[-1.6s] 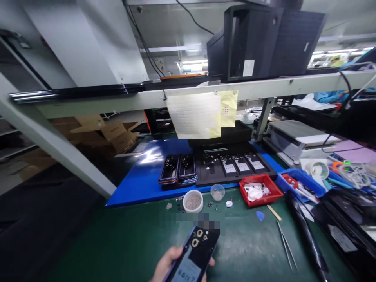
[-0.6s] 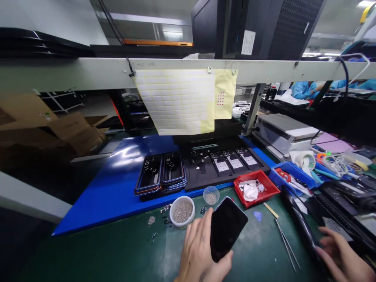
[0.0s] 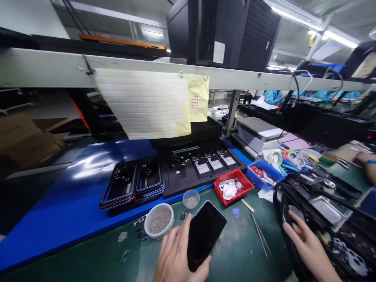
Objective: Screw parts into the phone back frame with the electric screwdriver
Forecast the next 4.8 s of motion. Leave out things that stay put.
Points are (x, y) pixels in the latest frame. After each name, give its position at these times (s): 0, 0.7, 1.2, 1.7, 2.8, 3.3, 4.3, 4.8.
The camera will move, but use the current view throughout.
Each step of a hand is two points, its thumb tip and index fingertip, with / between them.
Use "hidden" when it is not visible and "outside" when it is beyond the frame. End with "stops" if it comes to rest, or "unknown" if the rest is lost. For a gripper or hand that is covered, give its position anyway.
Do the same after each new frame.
smartphone with exposed back frame: (203, 237) (207, 255) (211, 268) (209, 262) stops
black corded electric screwdriver: (289, 227) (301, 230) (280, 226) (256, 229) (245, 226) (244, 223) (256, 231) (251, 239)
left hand: (199, 253)/(190, 215) (205, 273)/(207, 247) (202, 266)/(209, 252) (205, 263)/(212, 250) (210, 259)/(212, 250) (216, 264)/(217, 254) stops
right hand: (285, 222)/(285, 213) (290, 233)/(280, 213) (276, 235)/(262, 218) (279, 237)/(240, 221) (225, 228)/(230, 224) (223, 219)/(229, 222) (232, 227)/(236, 231) (226, 232)/(232, 240)

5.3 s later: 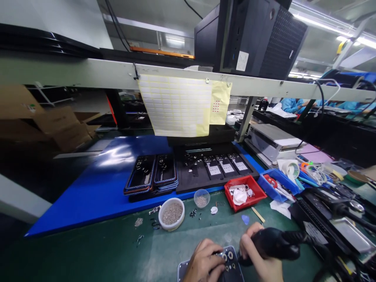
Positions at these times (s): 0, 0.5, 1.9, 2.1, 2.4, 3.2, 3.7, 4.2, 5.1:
black corded electric screwdriver: (269, 244) (268, 246) hidden hidden (292, 265) (284, 263) hidden hidden (270, 235)
left hand: (223, 266)/(228, 262) (227, 267)/(231, 266) (225, 271)/(227, 271) (225, 273)/(227, 274) (225, 274)/(228, 274) (225, 269)/(226, 273) (224, 271)/(227, 272) (219, 255)/(223, 260) (220, 257)/(226, 262)

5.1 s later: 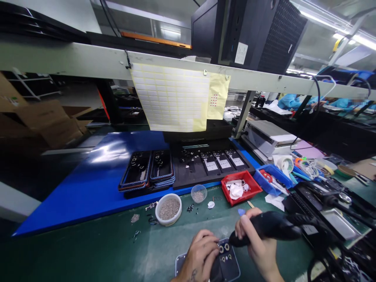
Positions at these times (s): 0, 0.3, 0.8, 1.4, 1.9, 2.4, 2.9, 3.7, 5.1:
black corded electric screwdriver: (266, 227) (253, 222) (245, 228) (254, 227) (248, 224) (244, 221) (243, 222) (243, 221) (254, 230)
left hand: (216, 250)/(223, 254) (211, 248)/(214, 253) (211, 247)/(216, 250) (215, 255)/(216, 255) (214, 253)/(218, 254) (211, 249)/(216, 251) (210, 249)/(218, 249) (210, 251)/(216, 253) (214, 250)/(217, 252)
right hand: (243, 219)/(246, 225) (232, 213)/(236, 218) (223, 220)/(227, 227) (233, 219)/(235, 226) (230, 216)/(232, 224) (224, 214)/(227, 219) (222, 216)/(226, 222) (221, 216)/(225, 222) (232, 221)/(234, 229)

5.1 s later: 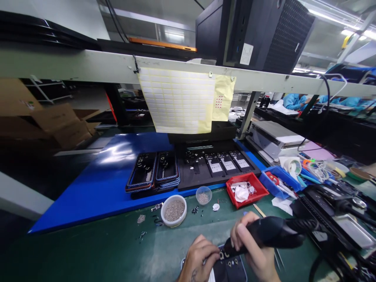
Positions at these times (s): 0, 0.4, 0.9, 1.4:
black corded electric screwdriver: (262, 234) (261, 233) (257, 240) (255, 251)
left hand: (219, 253)/(223, 255) (219, 255)/(223, 256) (218, 253)/(225, 253) (224, 265)/(223, 266)
right hand: (239, 225)/(241, 233) (240, 224)/(242, 233) (232, 236)/(235, 243) (227, 242)/(231, 250)

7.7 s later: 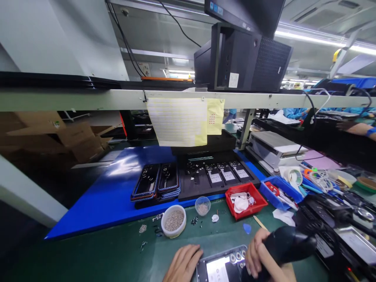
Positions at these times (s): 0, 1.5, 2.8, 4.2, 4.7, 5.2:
smartphone with exposed back frame: (224, 268) (220, 268) (222, 268) hidden (222, 270) (221, 276)
black corded electric screwdriver: (277, 249) (219, 240) (214, 233) (211, 236) (215, 235) (222, 245)
left hand: outside/(203, 251) (200, 277)/(202, 261) (195, 271)/(197, 267) unknown
right hand: (253, 239)/(253, 250) (195, 234)/(202, 242) (195, 230)/(200, 238) (189, 234)/(195, 242) (196, 231)/(201, 239) (200, 244)/(206, 251)

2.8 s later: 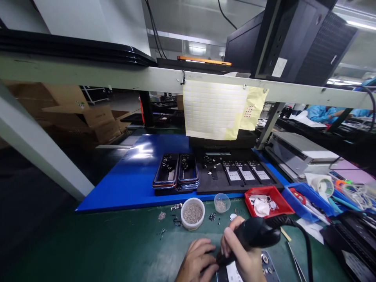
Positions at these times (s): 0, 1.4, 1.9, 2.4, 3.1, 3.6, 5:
smartphone with exposed back frame: (244, 270) hidden (245, 272) (245, 280) (244, 279) hidden (247, 280)
black corded electric screwdriver: (248, 237) (242, 239) (249, 239) (257, 251) (257, 264) (257, 263) (249, 248)
right hand: (227, 229)/(231, 238) (218, 232)/(223, 241) (228, 231)/(231, 240) (232, 245)/(236, 253) (225, 252)/(230, 263) (227, 253)/(232, 263) (226, 242)/(228, 249)

